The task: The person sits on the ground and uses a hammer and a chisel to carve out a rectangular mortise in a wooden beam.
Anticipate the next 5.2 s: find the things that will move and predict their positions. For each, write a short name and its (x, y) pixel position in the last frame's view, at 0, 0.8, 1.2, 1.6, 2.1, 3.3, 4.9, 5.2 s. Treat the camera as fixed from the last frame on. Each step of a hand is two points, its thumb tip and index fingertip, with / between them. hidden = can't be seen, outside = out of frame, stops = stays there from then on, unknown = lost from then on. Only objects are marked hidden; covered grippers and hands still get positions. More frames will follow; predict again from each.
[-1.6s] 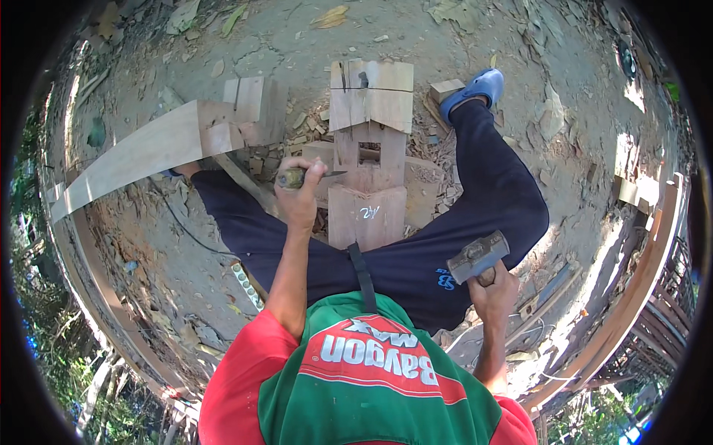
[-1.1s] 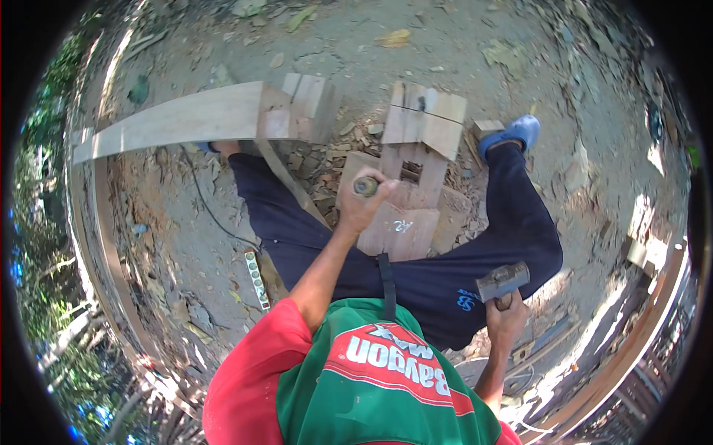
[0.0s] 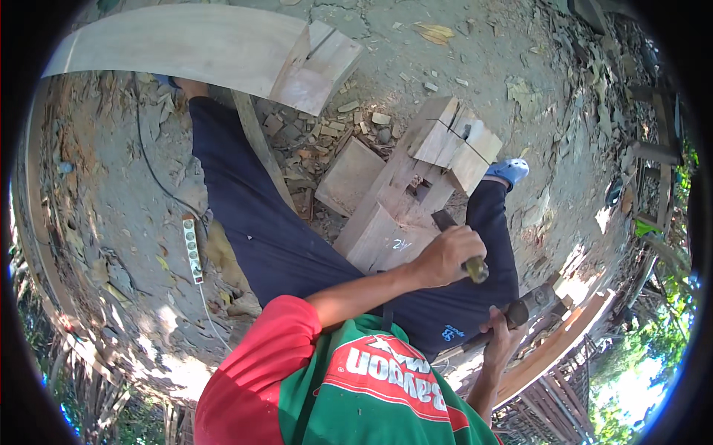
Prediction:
short sledge hammer with wooden handle: (524, 310) (502, 288) (471, 251) (475, 236) (471, 233) (488, 274) (476, 314) (463, 304)
wood chisel: (465, 253) (452, 230) (438, 207) (431, 201) (425, 199) (454, 241) (351, 239) (354, 256)
left hand: (478, 264)/(478, 252) (475, 239)/(465, 232) (473, 237)/(464, 230) (470, 231)/(464, 222) (466, 234)/(460, 224) (461, 248)/(463, 241) (395, 231)/(383, 232) (387, 251)/(374, 252)
right hand: (493, 308)/(496, 317) (465, 292)/(472, 293) (458, 267)/(464, 260) (460, 258)/(467, 256) (459, 252)/(466, 246) (457, 287)/(464, 289) (461, 323)/(469, 321) (455, 314)/(464, 317)

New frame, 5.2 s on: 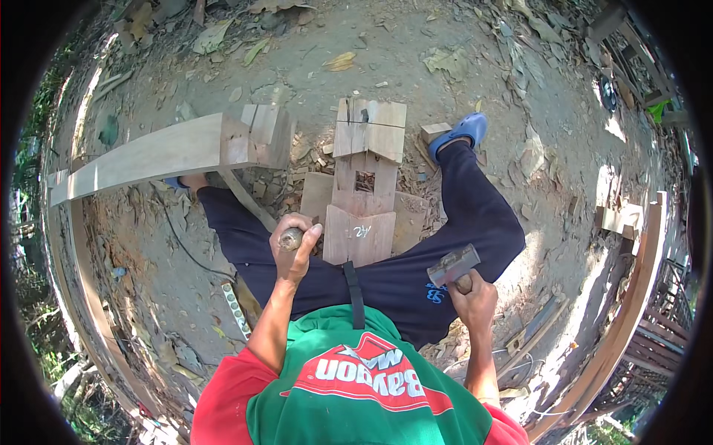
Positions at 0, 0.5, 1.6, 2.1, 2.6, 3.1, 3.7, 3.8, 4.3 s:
short sledge hammer with wooden handle: (455, 268) (457, 266) (385, 174) (470, 217) (441, 213) (452, 154) (449, 167) (447, 167) (440, 167)
wood chisel: (292, 238) (299, 203) hidden (327, 148) (348, 172) stops
left hand: (318, 228)/(309, 232) (325, 199)/(308, 191) (391, 193)/(386, 175) (343, 138)/(335, 143) (369, 174)/(361, 175) (375, 171)/(365, 172) stops
right hand: (450, 282)/(464, 281) (452, 282)/(466, 282) (383, 204)/(390, 185) (452, 247)/(458, 236) (433, 240)/(440, 233) (432, 196)/(435, 174) (433, 207)/(435, 185) (431, 207)/(434, 187) (424, 207)/(430, 195)

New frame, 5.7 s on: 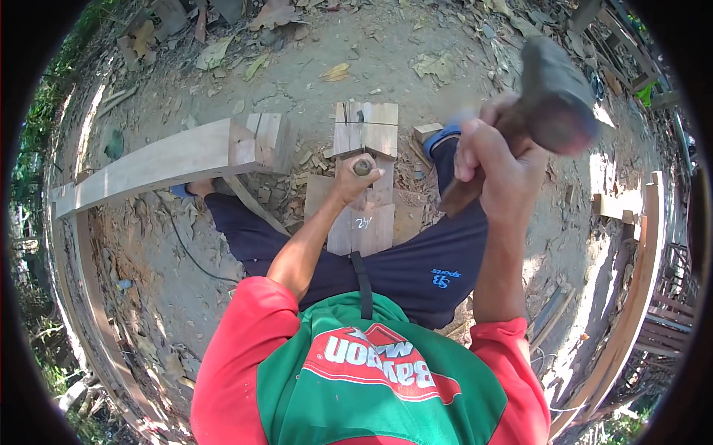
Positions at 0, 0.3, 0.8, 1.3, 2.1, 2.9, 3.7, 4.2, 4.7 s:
short sledge hammer with wooden handle: (540, 109) (373, 144) (414, 157) (641, 166) (498, 248) (493, 239) (401, 244) (432, 240) (421, 219)
wood chisel: (363, 168) (366, 165) (370, 171) (375, 171) (362, 192) (349, 202) (371, 187) (374, 187) (389, 192)
left hand: (382, 172)/(373, 173) (382, 174)/(375, 173) (390, 171)/(381, 171) (390, 178)/(381, 178) (374, 193)/(369, 189) (372, 203)/(363, 200) (382, 179)/(374, 182) (391, 183)/(381, 181) (409, 190)/(396, 187)
right hand: (444, 133)/(451, 137) (383, 175)/(391, 170) (402, 181)/(414, 174) (479, 122)/(487, 125) (477, 263)/(481, 266) (475, 256)/(478, 255) (408, 264)/(415, 250) (425, 264)/(434, 260) (410, 240)/(417, 231)

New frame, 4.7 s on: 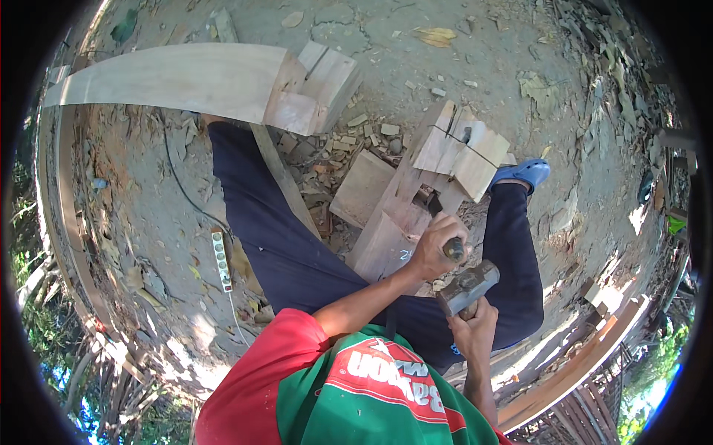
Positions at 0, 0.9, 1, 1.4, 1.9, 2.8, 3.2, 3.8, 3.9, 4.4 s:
short sledge hammer with wooden handle: (468, 290) (503, 278) (511, 306) (528, 308) (479, 232) (500, 313) (508, 330) (507, 320) (507, 322) (501, 317)
wood chisel: (449, 240) (456, 228) (459, 230) (459, 231) (434, 203) (444, 271) (443, 230) (447, 229) (447, 235) (441, 226)
left hand: (470, 249)/(461, 242) (472, 236)/(462, 227) (474, 236)/(465, 227) (469, 235)/(465, 226) (473, 231)/(465, 222) (463, 275)/(455, 272) (460, 230)/(450, 228) (463, 234)/(455, 232) (463, 234)/(454, 232) (456, 229)/(448, 228)
right hand: (449, 308)/(458, 298) (471, 279)/(476, 282) (470, 279)/(476, 277) (475, 276)/(481, 277) (465, 257)/(471, 256) (473, 323)/(482, 322) (485, 330)/(491, 334) (486, 327)/(491, 329) stops

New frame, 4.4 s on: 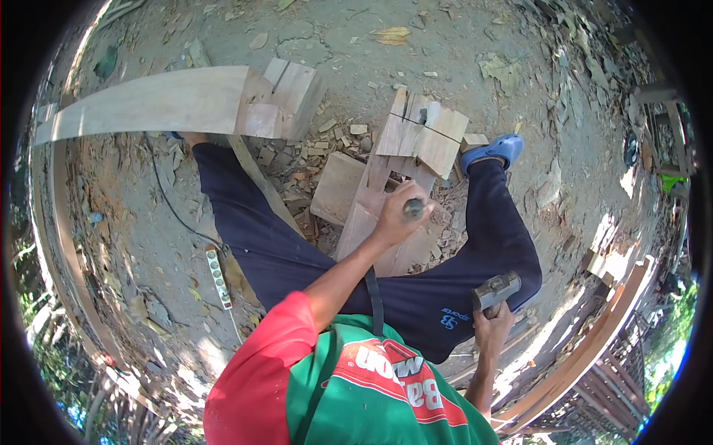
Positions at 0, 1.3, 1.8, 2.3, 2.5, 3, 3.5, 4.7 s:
short sledge hammer with wooden handle: (496, 293) (506, 276) stops
wood chisel: (413, 207) (237, 269) stops
left hand: (428, 208)/(420, 207) (251, 232)/(250, 248) stops
right hand: (477, 306)/(485, 302) (484, 287)/(486, 294) stops

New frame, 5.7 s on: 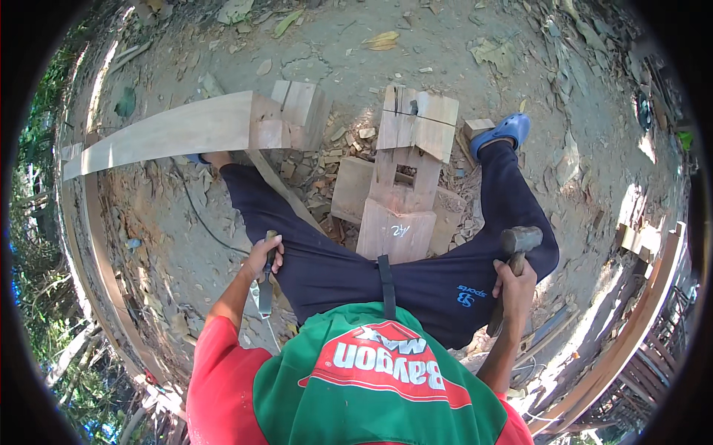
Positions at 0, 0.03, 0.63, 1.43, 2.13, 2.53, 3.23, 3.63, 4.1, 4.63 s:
short sledge hammer with wooden handle: (520, 244) (520, 244) (519, 243) (509, 238) (512, 242) (473, 272) (356, 247) (349, 279) (352, 265) (367, 299)
wood chisel: (266, 274) (267, 273) (266, 274) (265, 270) (366, 152) (399, 172) (371, 195) (377, 203) stops
left hand: (278, 236)/(280, 251) (278, 236)/(281, 251) (277, 236)/(280, 252) (274, 230)/(276, 246) (362, 140)/(370, 137) (418, 186)/(412, 179) (386, 205)/(385, 197) (393, 209)/(393, 204) stops
right hand: (499, 260)/(503, 270) (499, 260)/(503, 270) (498, 260)/(502, 269) (493, 261)/(494, 262) (494, 267)/(497, 268) (452, 296)/(456, 297) (378, 277)/(388, 255) (384, 288)/(398, 267) (381, 281)/(397, 259) (396, 295)/(409, 272)

